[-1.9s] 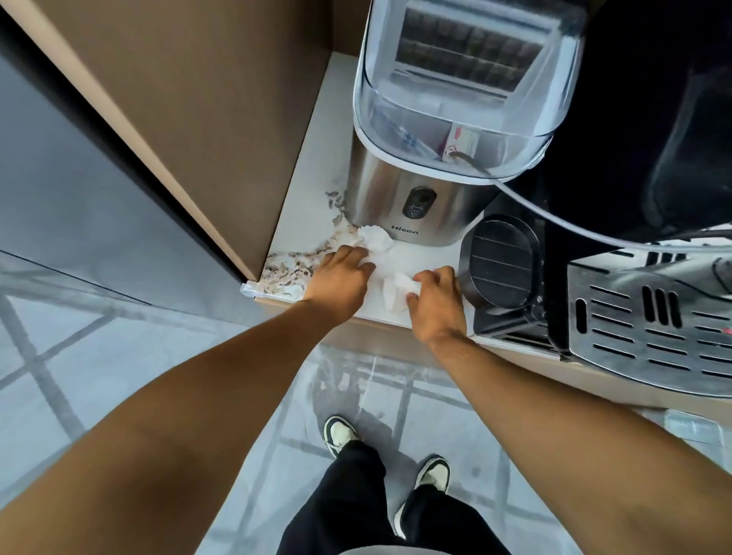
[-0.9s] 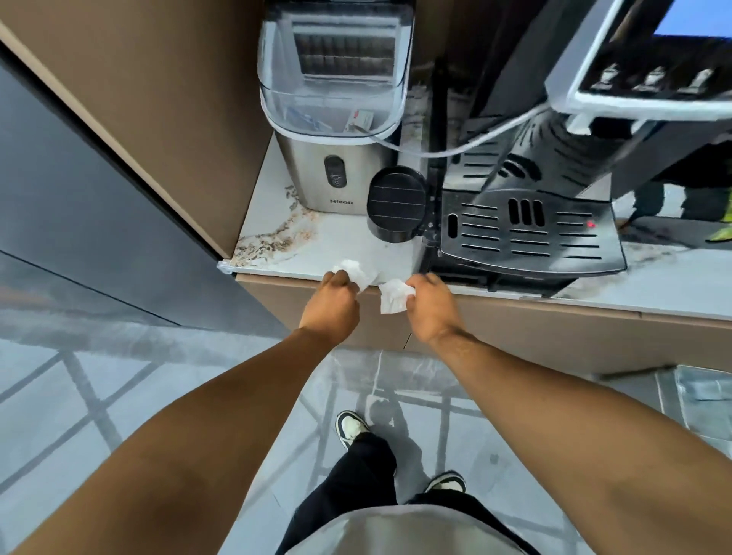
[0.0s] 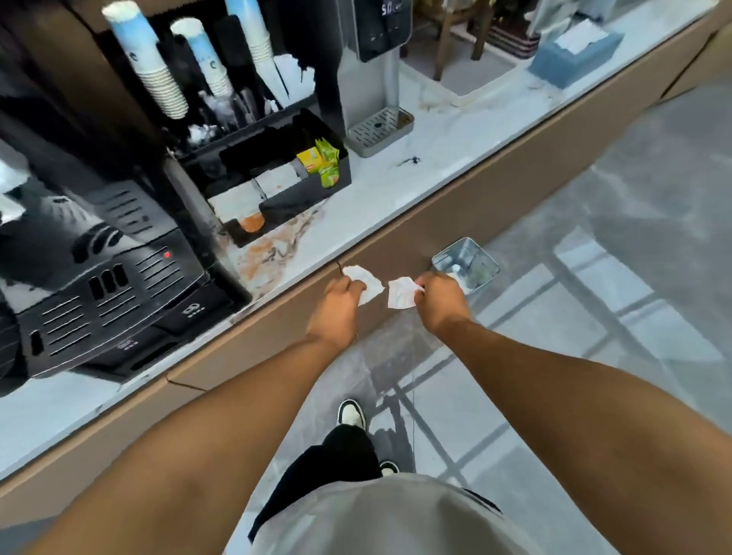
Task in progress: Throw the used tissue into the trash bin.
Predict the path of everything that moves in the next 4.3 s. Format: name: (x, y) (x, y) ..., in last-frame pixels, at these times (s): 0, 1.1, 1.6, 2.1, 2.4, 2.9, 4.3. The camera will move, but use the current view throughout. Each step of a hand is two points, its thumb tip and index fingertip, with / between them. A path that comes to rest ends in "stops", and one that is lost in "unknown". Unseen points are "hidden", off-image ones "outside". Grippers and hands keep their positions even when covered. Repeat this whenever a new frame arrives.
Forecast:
crumpled white tissue: (364, 281) (474, 216) (486, 214) (477, 239) (471, 254) (468, 266) hidden
crumpled white tissue: (403, 293) (503, 221) (508, 221) (493, 242) (482, 257) (475, 265) hidden
left hand: (340, 312)/(360, 289) (451, 231)/(458, 231) (475, 228)/(477, 228) (472, 250)/(475, 249) (466, 263)/(467, 266) (457, 270)/(461, 273) (500, 194)/(473, 201)
right hand: (424, 292)/(418, 289) (523, 220)/(519, 226) (524, 219)/(519, 225) (503, 237)/(499, 240) (488, 252)/(486, 253) (477, 257)/(477, 260) (499, 196)/(495, 188)

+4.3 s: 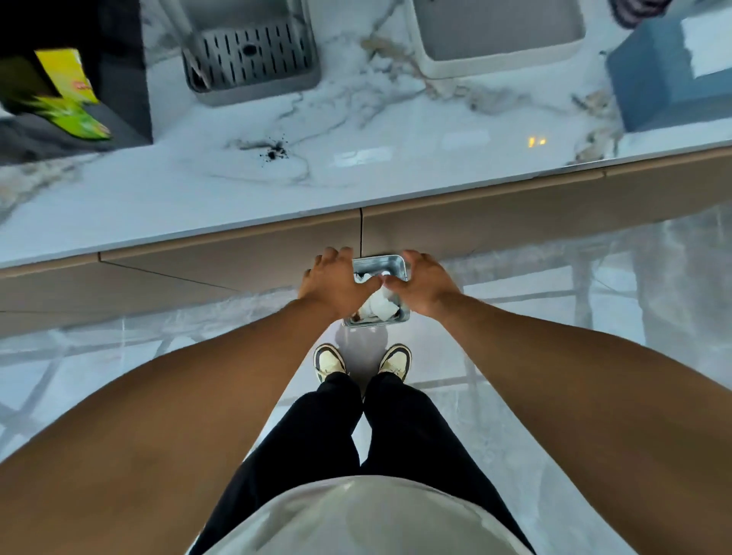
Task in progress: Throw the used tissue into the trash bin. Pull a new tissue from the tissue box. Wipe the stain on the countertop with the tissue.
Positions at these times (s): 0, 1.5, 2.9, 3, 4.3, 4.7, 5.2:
white tissue sheet: (709, 41) (709, 41) (697, 63) (696, 61) (268, 137) (269, 117) (277, 128)
left hand: (380, 277)/(351, 258) (701, 49)/(677, 3) (691, 36)/(683, 45) (680, 34)/(672, 43) (192, 134)/(202, 129) (206, 116)/(211, 114) (220, 123)/(219, 110)
right hand: (381, 275)/(403, 251) outside outside outside (312, 95)/(305, 105) (304, 82)/(301, 87) (309, 100)/(305, 92)

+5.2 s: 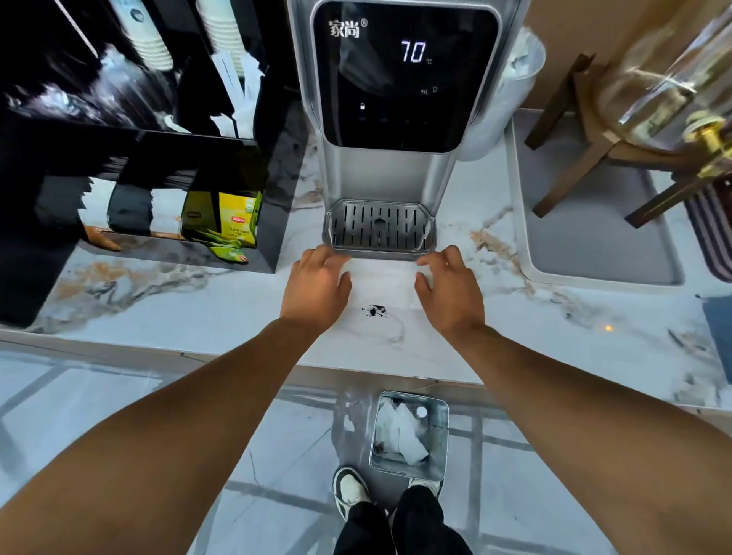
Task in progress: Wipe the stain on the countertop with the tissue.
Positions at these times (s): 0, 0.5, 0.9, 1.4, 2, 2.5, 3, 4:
white tissue sheet: (383, 280) (358, 287) (358, 281) (363, 304) (376, 332) (318, 302) (357, 335) (373, 284)
left hand: (341, 273)/(342, 259) (303, 293)/(305, 266) (301, 295)/(307, 268) (300, 294)/(307, 269) (300, 296)/(306, 270) (310, 300)/(307, 271) (301, 295)/(306, 270) (300, 295)/(306, 269)
right hand: (424, 274)/(420, 263) (372, 286)/(376, 269) (377, 267)/(368, 257) (384, 294)/(372, 294) (401, 318)/(382, 315) (338, 279)/(321, 285) (365, 312)/(353, 324) (408, 277)/(386, 273)

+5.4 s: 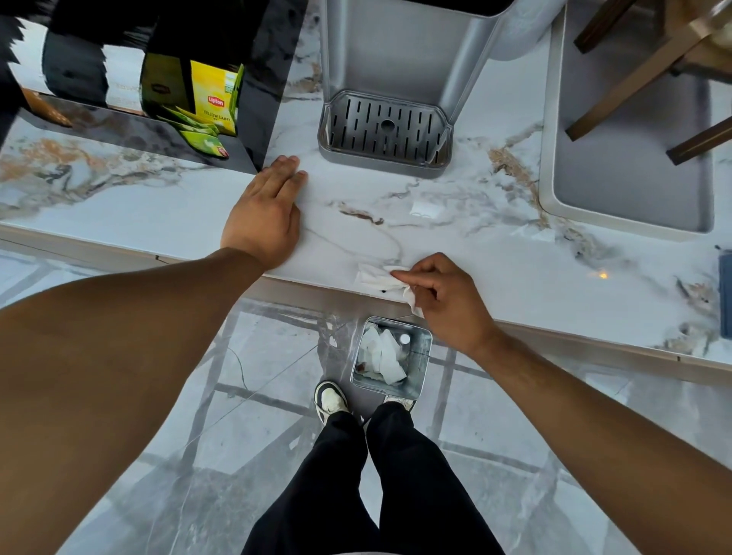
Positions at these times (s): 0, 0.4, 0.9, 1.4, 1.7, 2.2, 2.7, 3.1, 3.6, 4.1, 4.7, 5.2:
white tissue sheet: (384, 281) (415, 317) (363, 216) (423, 310) (444, 182) (418, 331) (469, 160) (389, 308) (321, 211) (368, 284) (405, 249) (415, 250)
left hand: (289, 203)/(296, 174) (290, 203)/(296, 174) (289, 202)/(296, 173) (290, 202)/(297, 173) (288, 202)/(297, 174) (290, 202)/(297, 173) (288, 203)/(296, 174) (290, 204)/(296, 175) (288, 205)/(295, 175) (291, 206)/(296, 177) (372, 224)/(343, 219) (380, 245)/(365, 265)
right hand: (421, 286)/(398, 276) (452, 314)/(427, 301) (400, 208)/(376, 203) (456, 287)/(426, 284) (484, 183)/(460, 176) (455, 317)/(434, 310) (498, 176)/(490, 164) (423, 300)/(405, 288) (356, 212)/(336, 204) (408, 279)/(385, 265) (459, 248)/(454, 224) (459, 253)/(472, 255)

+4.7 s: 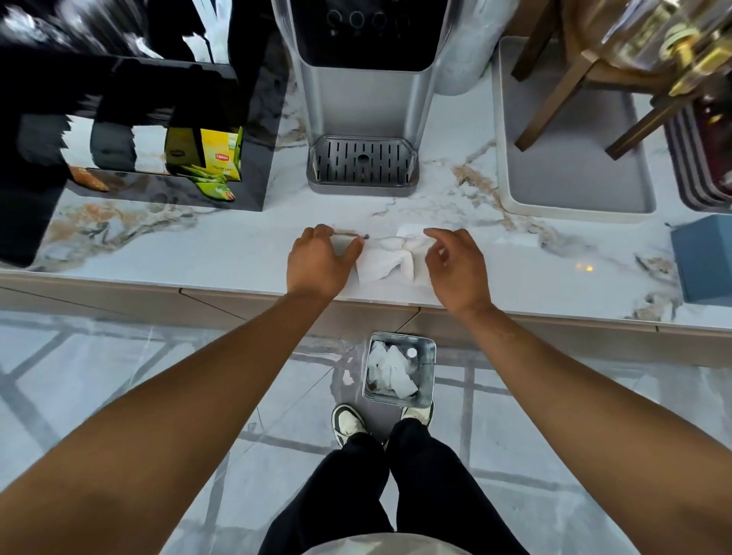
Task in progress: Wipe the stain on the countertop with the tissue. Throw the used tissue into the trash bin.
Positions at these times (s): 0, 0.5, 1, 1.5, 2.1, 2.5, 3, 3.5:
white tissue sheet: (389, 257) (398, 258) (397, 283) (402, 328) (419, 381) (406, 377) (403, 375) (398, 375)
left hand: (358, 239)/(334, 239) (368, 256)/(357, 275) (358, 274)/(351, 284) (356, 323)/(353, 333) (373, 382)/(373, 386) (370, 373)/(369, 377) stops
right hand: (434, 250)/(428, 231) (436, 256)/(449, 257) (431, 279)/(438, 281) (443, 328)/(448, 326) (458, 380)/(459, 384) (441, 380)/(442, 383) (430, 377)/(430, 378) (421, 375)/(419, 380)

